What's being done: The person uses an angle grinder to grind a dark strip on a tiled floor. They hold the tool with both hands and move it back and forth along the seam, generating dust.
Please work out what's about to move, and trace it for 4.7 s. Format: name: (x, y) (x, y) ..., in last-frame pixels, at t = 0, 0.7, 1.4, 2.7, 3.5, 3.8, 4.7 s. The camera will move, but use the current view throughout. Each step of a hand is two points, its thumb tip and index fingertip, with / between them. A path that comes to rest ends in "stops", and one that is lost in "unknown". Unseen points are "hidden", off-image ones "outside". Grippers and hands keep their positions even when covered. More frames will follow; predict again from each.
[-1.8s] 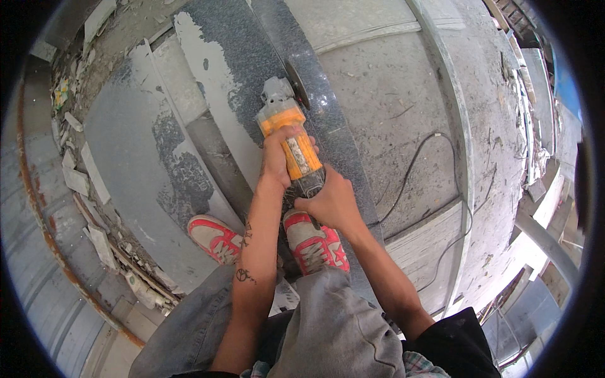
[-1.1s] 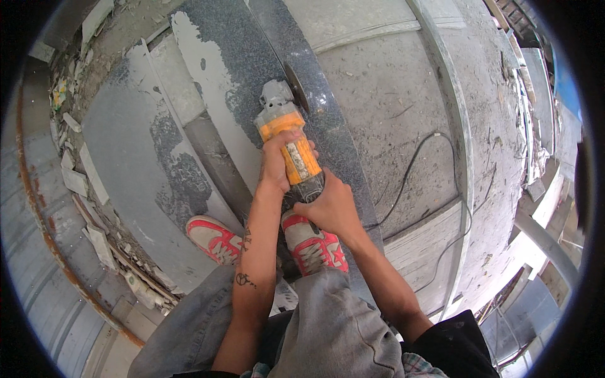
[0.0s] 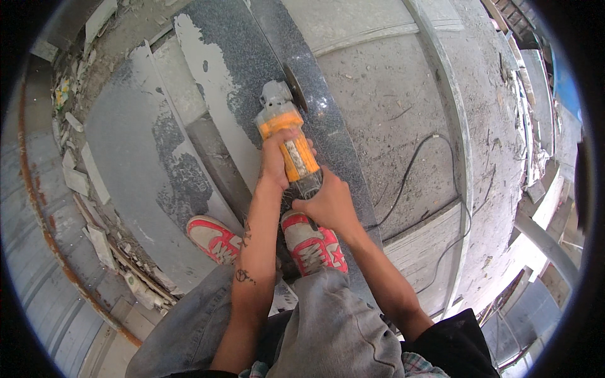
orange angle grinder: (290, 144) (286, 130) (290, 144) (297, 152) (300, 156) (289, 135) (291, 141)
left hand: (293, 130)/(301, 130) (285, 116)/(295, 116) (292, 130)/(300, 130) (299, 141)/(307, 141) (301, 144)/(309, 144) (291, 122)/(299, 124) (294, 130)/(302, 131)
right hand: (299, 202)/(314, 177) (291, 188)/(309, 162) (299, 202)/(316, 176) (303, 211)/(318, 185) (304, 215)/(319, 190) (298, 194)/(312, 171) (299, 200)/(314, 176)

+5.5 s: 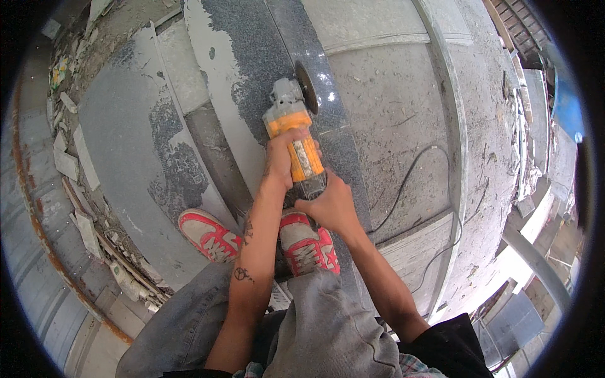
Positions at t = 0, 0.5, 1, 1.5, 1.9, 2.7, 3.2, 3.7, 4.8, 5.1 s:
orange angle grinder: (296, 142) (296, 141) (304, 164) (298, 147) (297, 149) (297, 143) (303, 166) (298, 150) (298, 151) (302, 155)
left hand: (302, 131)/(308, 130) (302, 130)/(308, 131) (309, 153)/(314, 151) (303, 137)/(309, 137) (303, 139)/(310, 138) (302, 132)/(308, 132) (308, 155)/(314, 153) (302, 140)/(310, 140) (302, 140)/(310, 139) (305, 144)/(311, 144)
right hand: (300, 202)/(317, 179) (300, 201)/(316, 179) (307, 220)/(322, 197) (303, 208)/(317, 186) (303, 210)/(319, 186) (302, 205)/(317, 182) (307, 222)/(322, 200) (302, 210)/(318, 188) (301, 211)/(320, 189) (303, 214)/(321, 192)

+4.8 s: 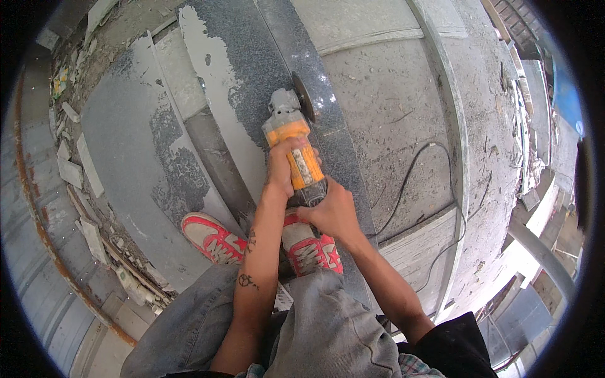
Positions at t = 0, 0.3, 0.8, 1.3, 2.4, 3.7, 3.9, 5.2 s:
orange angle grinder: (296, 151) (300, 156) (304, 166) (296, 148) (298, 165) (305, 173) (296, 155) (299, 158)
left hand: (299, 140)/(307, 139) (302, 145)/(308, 144) (306, 157)/(313, 156) (299, 137)/(307, 137) (301, 152)/(309, 148) (309, 164)/(316, 159) (298, 143)/(306, 143) (302, 148)/(311, 146)
right hand: (300, 211)/(319, 188) (302, 213)/(321, 192) (307, 223)/(323, 201) (301, 208)/(318, 186) (301, 222)/(322, 200) (310, 229)/(327, 207) (302, 215)/(321, 194) (304, 218)/(322, 193)

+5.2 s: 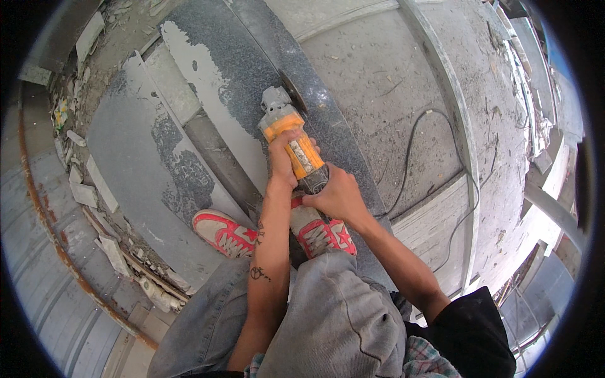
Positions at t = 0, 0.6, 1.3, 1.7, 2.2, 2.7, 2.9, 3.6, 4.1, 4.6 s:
orange angle grinder: (294, 143) (297, 147) (297, 146) (308, 165) (296, 146) (306, 161) (297, 148) (298, 150) (300, 153) (306, 161)
left hand: (295, 132)/(305, 130) (299, 137)/(307, 135) (299, 137)/(307, 135) (310, 155)/(317, 152) (298, 137)/(307, 134) (307, 152)/(315, 148) (299, 140)/(308, 139) (300, 141)/(309, 139) (301, 144)/(311, 144) (307, 152)/(315, 150)
right hand: (308, 201)/(323, 174) (310, 204)/(326, 178) (310, 203)/(326, 178) (319, 218)/(333, 191) (310, 202)/(325, 176) (317, 215)/(332, 189) (311, 205)/(326, 181) (311, 206)/(327, 183) (314, 210)/(329, 187) (318, 217)/(334, 192)

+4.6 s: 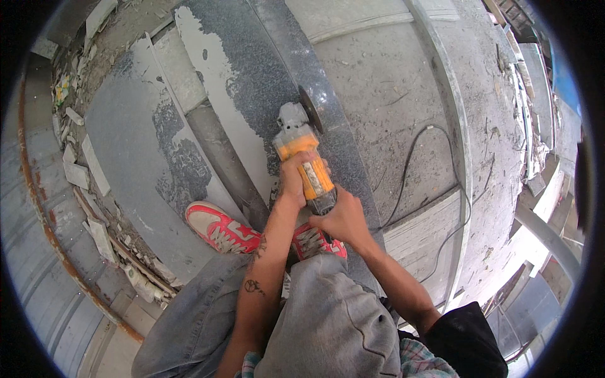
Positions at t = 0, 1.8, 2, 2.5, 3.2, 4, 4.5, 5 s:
orange angle grinder: (306, 162) (211, 138) (207, 148) (185, 176) (168, 224) (185, 236) (236, 230) (310, 217)
black power cord: (430, 127) (430, 127) (430, 127) (430, 127) (430, 127) (412, 148) (473, 238) (418, 287)
left hand: (309, 153)/(316, 152) (185, 120)/(206, 103) (172, 137)/(189, 115) (144, 183)/(155, 137) (130, 240)/(129, 195) (152, 251)/(147, 218) (196, 238)/(203, 201) (286, 216)/(298, 188)
right hand: (314, 218)/(331, 195) (386, 212)/(398, 201) (392, 221)/(405, 210) (380, 225)/(384, 212) (388, 216)/(393, 202) (379, 146)/(381, 129) (474, 231)/(475, 229) (463, 246)/(474, 211)

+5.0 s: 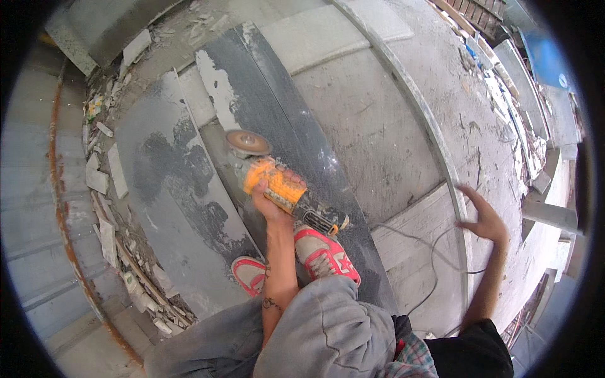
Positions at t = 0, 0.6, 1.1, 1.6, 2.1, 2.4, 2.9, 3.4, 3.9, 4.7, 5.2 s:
orange angle grinder: (285, 190) (281, 163) (288, 158) (288, 157) (287, 157) (289, 158) (289, 158) (283, 149) (289, 158) (283, 148) (288, 156)
left hand: (263, 183)/(277, 167) (280, 154)/(289, 151) (286, 149)/(295, 147) (285, 148)/(296, 148) (286, 146)/(297, 146) (287, 148)/(299, 148) (288, 149)/(300, 149) (282, 138)/(293, 137) (287, 147)/(300, 148) (282, 139)/(293, 138) (287, 147)/(298, 149)
right hand: (459, 225)/(460, 187) (293, 209)/(302, 188) (299, 202)/(309, 182) (293, 204)/(306, 187) (294, 200)/(306, 184) (296, 200)/(308, 186) (297, 201)/(308, 185) (289, 191)/(302, 181) (294, 201)/(310, 189) (289, 190)/(305, 180) (293, 201)/(306, 186)

